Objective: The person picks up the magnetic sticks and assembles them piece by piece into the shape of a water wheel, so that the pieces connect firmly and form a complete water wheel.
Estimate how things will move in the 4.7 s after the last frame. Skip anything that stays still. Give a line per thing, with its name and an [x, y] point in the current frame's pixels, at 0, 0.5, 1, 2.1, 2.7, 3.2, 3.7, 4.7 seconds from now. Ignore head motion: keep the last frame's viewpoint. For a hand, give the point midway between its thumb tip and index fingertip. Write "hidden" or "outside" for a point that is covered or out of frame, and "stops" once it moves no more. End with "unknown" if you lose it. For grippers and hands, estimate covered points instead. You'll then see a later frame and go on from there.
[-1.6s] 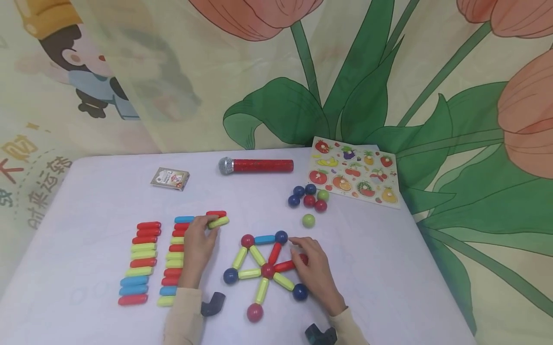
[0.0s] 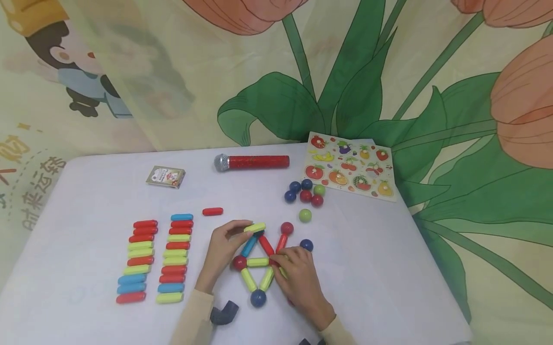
yellow-green magnetic stick: [254, 228] [271, 226] [269, 227] [268, 231] [268, 232] [259, 233] [245, 251] [244, 255]
red magnetic stick: [213, 211] [213, 211] [213, 211] [214, 212] [241, 213] [246, 230] [234, 243] [264, 227]
left hand: [251, 230] [269, 227] [268, 230] [214, 213] [237, 215] [242, 231] [230, 244] [262, 229]

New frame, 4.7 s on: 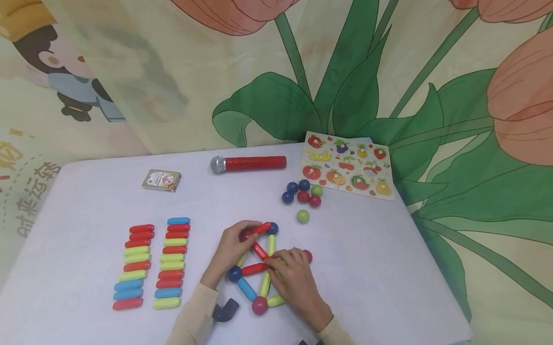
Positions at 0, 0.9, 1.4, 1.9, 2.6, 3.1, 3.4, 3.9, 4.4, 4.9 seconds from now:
yellow-green magnetic stick: [241, 258] [240, 264] [239, 263] [238, 262] [237, 260] [237, 260] [236, 260] [237, 268] [247, 292] [246, 293]
red magnetic stick: [261, 229] [258, 229] [259, 233] [258, 234] [257, 235] [257, 235] [257, 235] [249, 246] [241, 257] [240, 262]
yellow-green magnetic stick: [166, 303] [166, 303] [166, 303] [166, 303] [166, 302] [171, 302] [223, 243] [253, 236] [244, 239] [264, 235]
left hand: [260, 231] [259, 232] [260, 236] [247, 236] [158, 304] [165, 301] [217, 245] [247, 239] [242, 242] [258, 236]
right hand: [264, 268] [273, 229] [272, 229] [272, 233] [291, 246] [292, 248] [273, 267] [261, 270] [264, 270] [279, 246]

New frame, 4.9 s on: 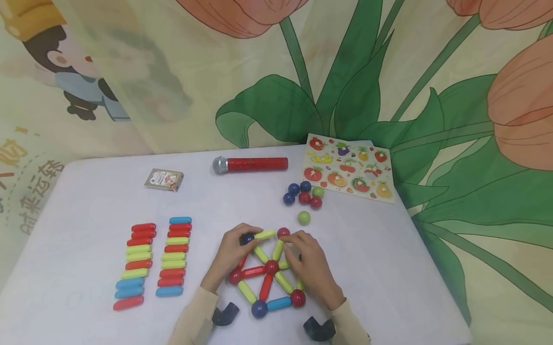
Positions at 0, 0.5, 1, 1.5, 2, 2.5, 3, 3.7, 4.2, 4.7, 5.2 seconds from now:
yellow-green magnetic stick: [247, 292] [247, 292] [245, 292] [245, 292] [245, 292] [245, 292] [263, 299] [280, 301] stops
red magnetic stick: [241, 262] [241, 260] [240, 259] [240, 258] [240, 258] [240, 257] [242, 273] [249, 288] stops
yellow-green magnetic stick: [265, 235] [265, 235] [264, 236] [264, 236] [264, 236] [264, 235] [257, 236] [247, 257] hidden hidden hidden
blue magnetic stick: [169, 291] [169, 291] [169, 291] [169, 291] [170, 293] [233, 240] [247, 244] [269, 226] stops
left hand: [260, 237] [262, 237] [262, 238] [189, 261] [167, 296] [228, 242] [244, 246] [264, 230] stops
right hand: [280, 246] [279, 234] [275, 234] [292, 239] [298, 242] [268, 263] [268, 267] [271, 268] [270, 268] [270, 268] [279, 228]

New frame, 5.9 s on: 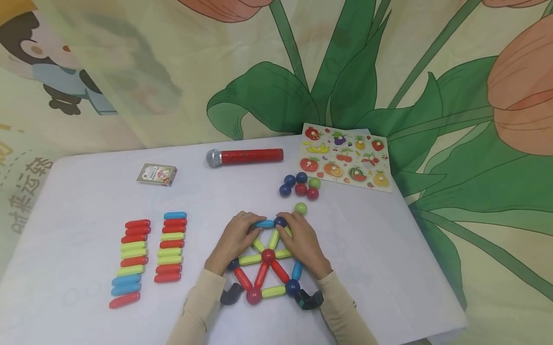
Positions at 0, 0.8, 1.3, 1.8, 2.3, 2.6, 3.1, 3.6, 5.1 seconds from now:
magnetic stick-and-ball wheel: [268, 256] [268, 256] [267, 255] [267, 256] [267, 256] [268, 258] [269, 258] [270, 258] [267, 245]
yellow-green magnetic stick: [273, 291] [273, 290] [273, 291] [272, 292] [274, 292] [275, 292] [277, 294] [277, 294] [270, 279]
red magnetic stick: [243, 279] [242, 279] [242, 279] [242, 280] [244, 281] [244, 282] [245, 283] [246, 283] [242, 266]
yellow-green magnetic stick: hidden [238, 249] [239, 249] [239, 249] [239, 249] [239, 250] [240, 252] [240, 249] [241, 231]
left hand: [263, 225] [247, 228] [248, 231] [247, 228] [247, 229] [248, 231] [249, 234] [236, 237] [241, 247]
right hand: [276, 222] [275, 222] [275, 222] [253, 244] [255, 242] [255, 243] [257, 241] [294, 251] [276, 231]

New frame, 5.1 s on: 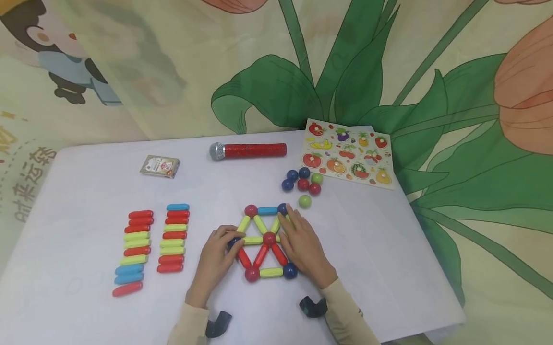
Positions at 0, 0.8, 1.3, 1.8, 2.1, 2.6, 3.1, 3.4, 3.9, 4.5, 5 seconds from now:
red magnetic stick: [169, 267] [176, 267] [267, 231] [271, 234] [270, 235] [269, 236] [268, 239] hidden hidden hidden hidden
green magnetic ball: [305, 201] [305, 201] [305, 201] [305, 201] [303, 203] [273, 227] stops
red magnetic stick: [171, 259] [171, 259] [171, 259] [171, 259] [171, 259] [171, 259] [171, 259] [174, 258] [177, 260] [281, 233] [291, 228]
left hand: [243, 240] [175, 272] [265, 236] [270, 239] [270, 240] [269, 239] [251, 239] [180, 256] [175, 265] [276, 238] [276, 231]
right hand: [278, 225] [311, 230] [313, 230] [311, 226] [299, 206] [270, 228] [269, 232] [292, 230] [304, 229] [283, 232] [292, 225]

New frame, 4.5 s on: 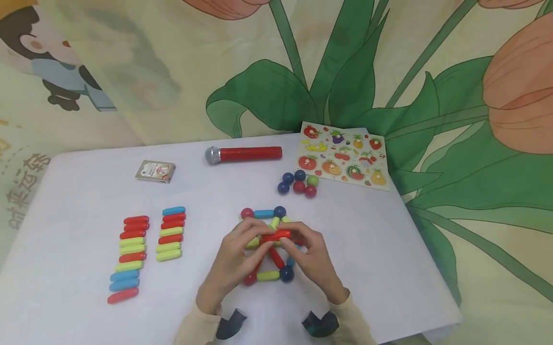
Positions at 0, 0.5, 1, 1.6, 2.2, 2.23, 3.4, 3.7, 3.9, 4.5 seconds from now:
red magnetic stick: [276, 236] [287, 230] stops
yellow-green magnetic stick: [168, 255] [168, 255] [168, 255] [172, 257] [285, 237] [286, 235] [304, 235] [304, 235] [304, 235] hidden
red magnetic ball: [310, 192] [310, 192] [310, 192] [310, 192] [310, 192] [310, 192] [310, 192] [310, 191] [312, 197] [307, 226]
left hand: [272, 241] [272, 233] [208, 236] [165, 263] [276, 243] [278, 242] [282, 234] stops
right hand: [278, 234] [287, 228] [303, 224] [316, 223] [289, 236] [290, 237] [312, 216] [308, 195] [307, 198] [303, 226]

